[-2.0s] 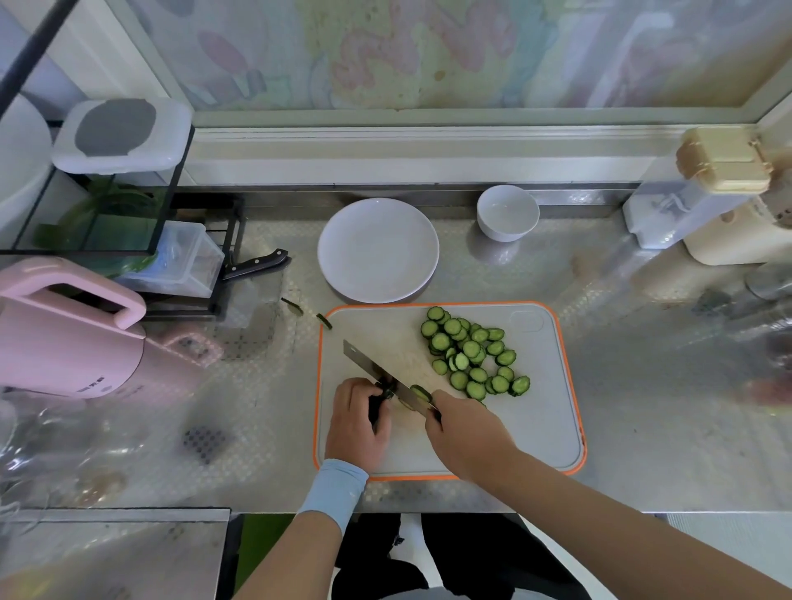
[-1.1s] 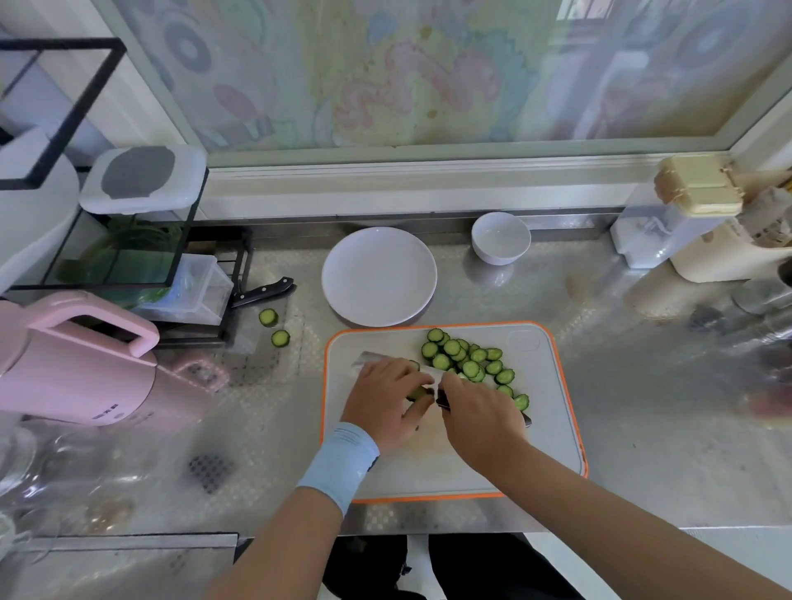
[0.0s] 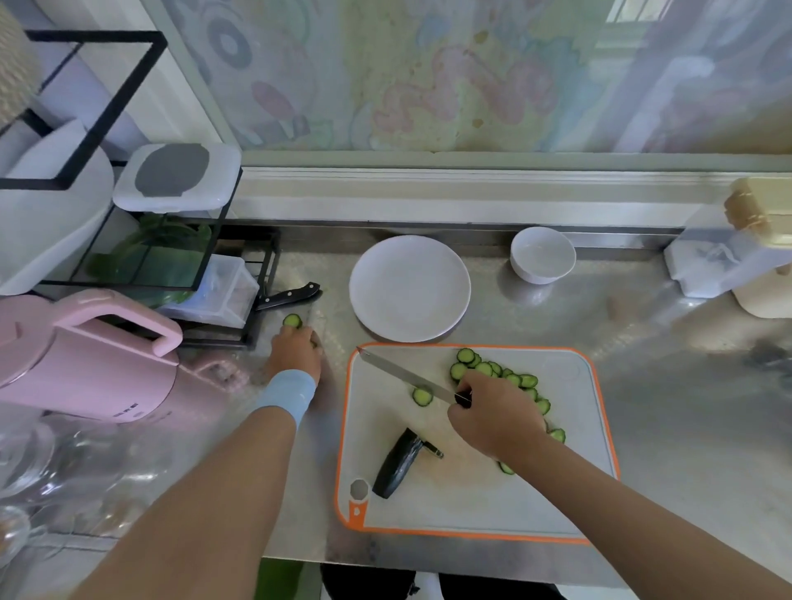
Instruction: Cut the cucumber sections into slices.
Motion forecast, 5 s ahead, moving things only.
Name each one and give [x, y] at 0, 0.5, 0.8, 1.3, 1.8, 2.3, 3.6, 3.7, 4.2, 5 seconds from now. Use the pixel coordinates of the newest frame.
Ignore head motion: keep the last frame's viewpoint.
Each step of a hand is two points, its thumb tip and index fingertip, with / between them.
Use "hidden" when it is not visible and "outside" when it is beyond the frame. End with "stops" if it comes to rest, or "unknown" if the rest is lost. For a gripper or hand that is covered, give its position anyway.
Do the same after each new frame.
kitchen knife with black handle: [427, 386] [409, 375] [414, 367] [455, 367] [472, 385] [442, 423] [445, 420] [440, 416] [437, 419] [435, 413]
dark green cucumber section: [397, 463] [397, 463] [397, 463] [397, 463] [397, 463] [374, 453] [408, 436] [408, 426] [414, 421] [414, 417]
round cucumber slice: [292, 322] [293, 317] [306, 324] [405, 395] [420, 414] hidden hidden hidden hidden hidden
left hand: [310, 349]/[310, 342] [292, 330]/[296, 329] [311, 326]/[305, 323] [402, 371]/[406, 363] [396, 388]/[406, 362] [390, 446]/[385, 443] [413, 444]/[416, 423] [413, 434]/[413, 415] [414, 427]/[417, 404] [412, 423]/[415, 403]
right hand: [460, 403]/[463, 401] [438, 392]/[444, 390] [445, 384]/[451, 387] [472, 383]/[487, 400] [492, 409]/[504, 421] [451, 458]/[475, 457] [469, 447]/[465, 456] [467, 444]/[465, 459] [458, 443]/[446, 421] [469, 451]/[464, 452]

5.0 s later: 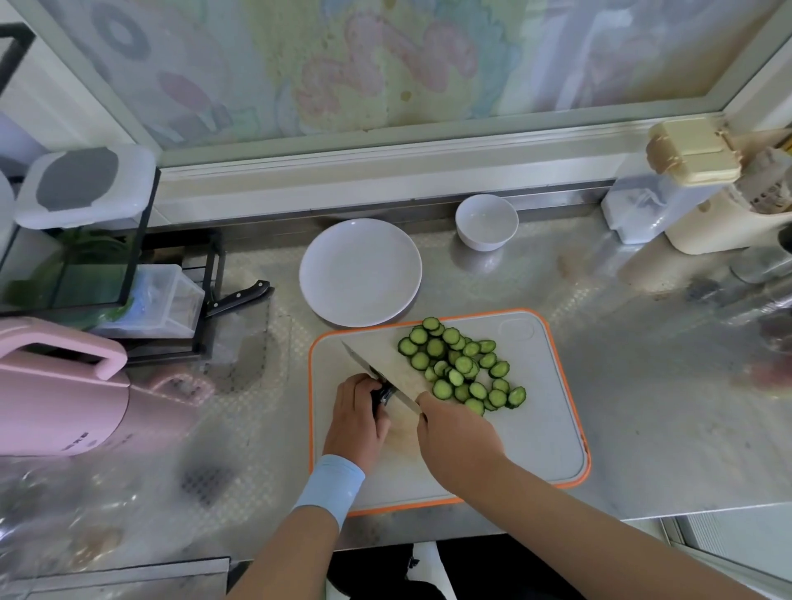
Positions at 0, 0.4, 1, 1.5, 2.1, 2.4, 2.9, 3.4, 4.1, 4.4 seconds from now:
right hand: [433, 422]/[428, 424] [418, 406]/[420, 413] [426, 410]/[431, 424] [431, 419]/[433, 428] [415, 412]/[420, 419] [422, 415]/[430, 429] [426, 420]/[434, 435] [421, 414]/[422, 420] stops

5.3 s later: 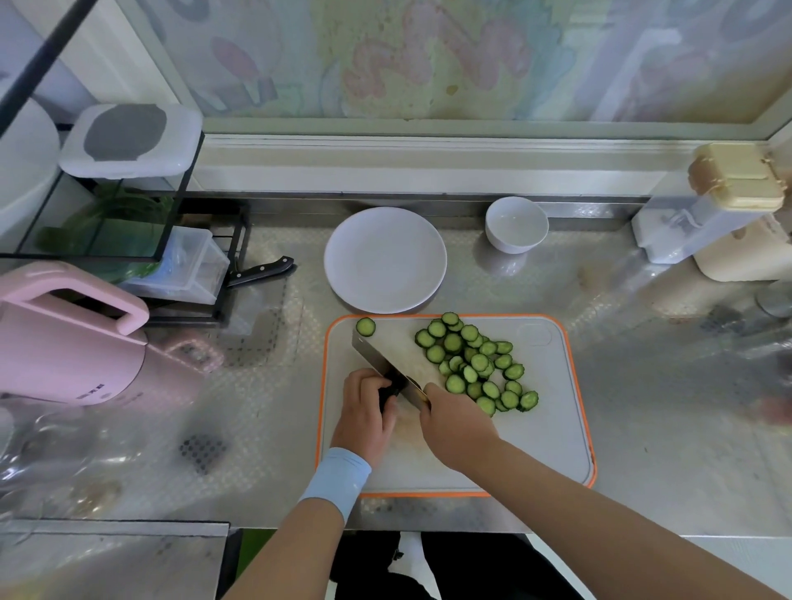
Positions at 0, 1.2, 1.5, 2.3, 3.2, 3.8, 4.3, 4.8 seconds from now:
left hand: [390, 396]/[386, 382] [387, 395]/[383, 383] [387, 396]/[383, 384] [382, 403]/[382, 385] [380, 405]/[381, 387] [385, 412]/[385, 393] stops
right hand: [428, 402]/[431, 413] [437, 409]/[441, 420] [425, 406]/[430, 415] [431, 414]/[440, 428] [433, 413]/[433, 422] [419, 406]/[424, 415] [424, 406]/[430, 419] [433, 421]/[433, 426]

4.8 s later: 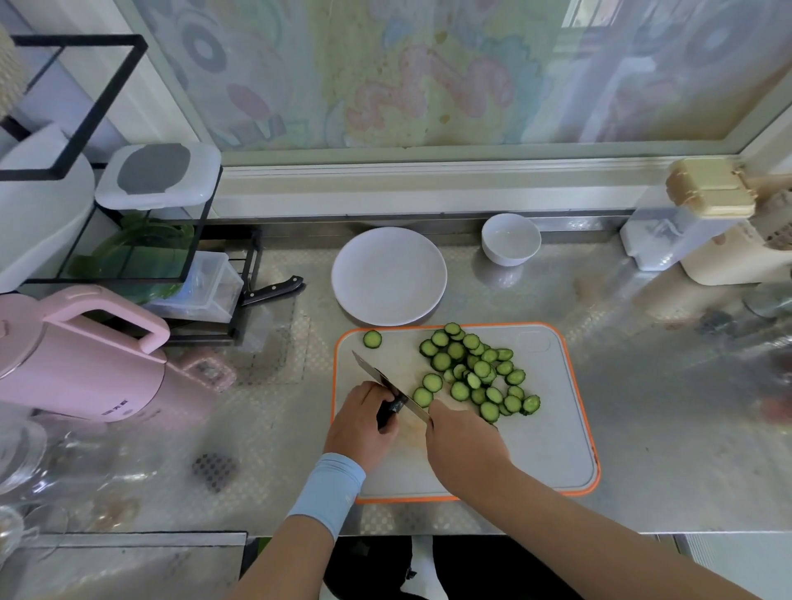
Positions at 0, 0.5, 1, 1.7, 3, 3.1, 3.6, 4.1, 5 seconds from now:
right hand: [441, 424]/[440, 428] [434, 419]/[433, 423] [418, 412]/[424, 421] [432, 420]/[435, 429] [427, 419]/[433, 431] [431, 422]/[436, 434] [423, 422]/[425, 424] [412, 416]/[421, 429] [429, 423]/[436, 438]

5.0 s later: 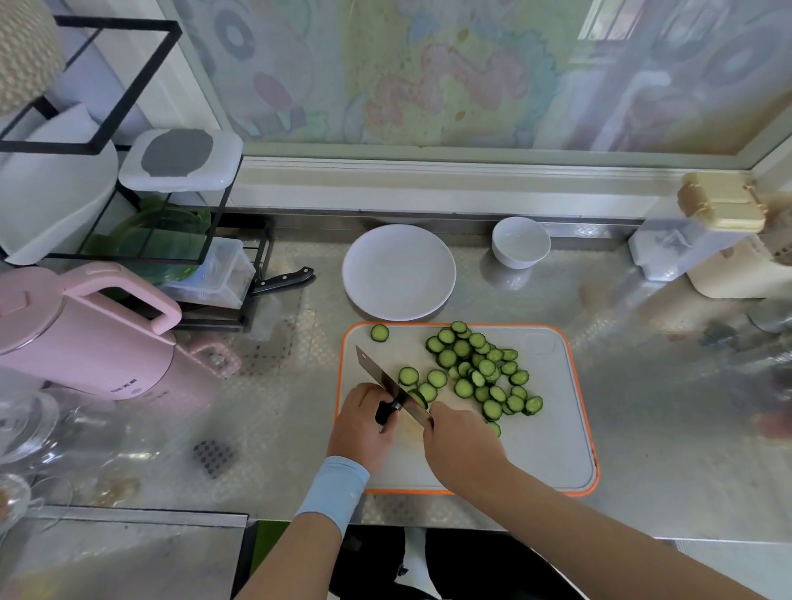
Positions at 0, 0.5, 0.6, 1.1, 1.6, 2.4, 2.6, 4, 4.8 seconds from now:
right hand: [434, 416]/[440, 430] [426, 418]/[427, 422] [421, 415]/[424, 421] [430, 413]/[436, 431] [431, 421]/[437, 434] [420, 422]/[423, 431] [419, 417]/[425, 430] [434, 439]/[431, 437] [423, 422]/[431, 437]

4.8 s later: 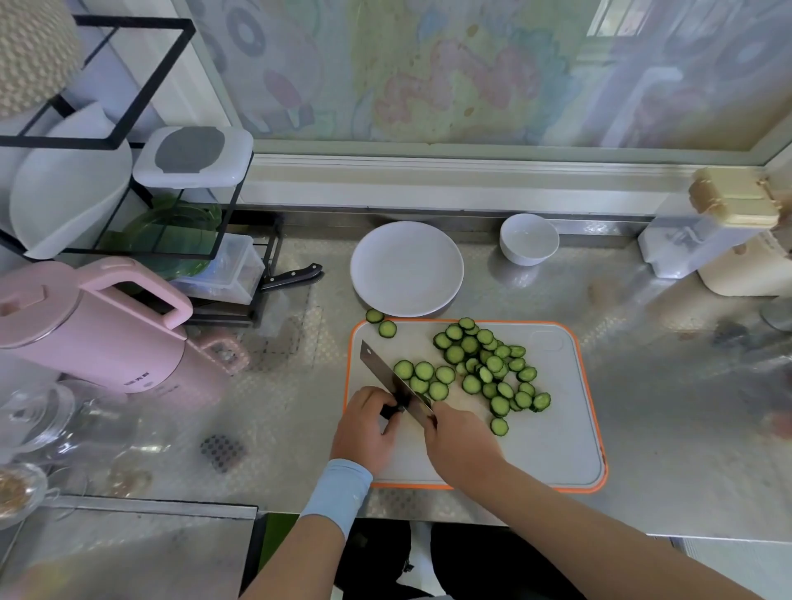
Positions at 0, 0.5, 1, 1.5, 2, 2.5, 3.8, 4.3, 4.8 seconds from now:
kitchen knife with black handle: [403, 391] [406, 399] [398, 396] [407, 393] [401, 401] [395, 401] [397, 404] [403, 393] [458, 379]
left hand: [394, 414]/[394, 408] [394, 415]/[393, 409] [393, 415]/[393, 408] [393, 415]/[397, 406] [391, 420]/[390, 413] [393, 420]/[392, 413] [393, 417]/[389, 416] [396, 420]/[390, 414] [399, 373]/[392, 360]
right hand: [431, 416]/[439, 432] [434, 426]/[442, 437] [428, 427]/[431, 430] [432, 416]/[438, 431] [431, 425]/[438, 437] [439, 441]/[432, 432] [434, 437]/[434, 438] [438, 424]/[442, 432] [473, 392]/[477, 394]

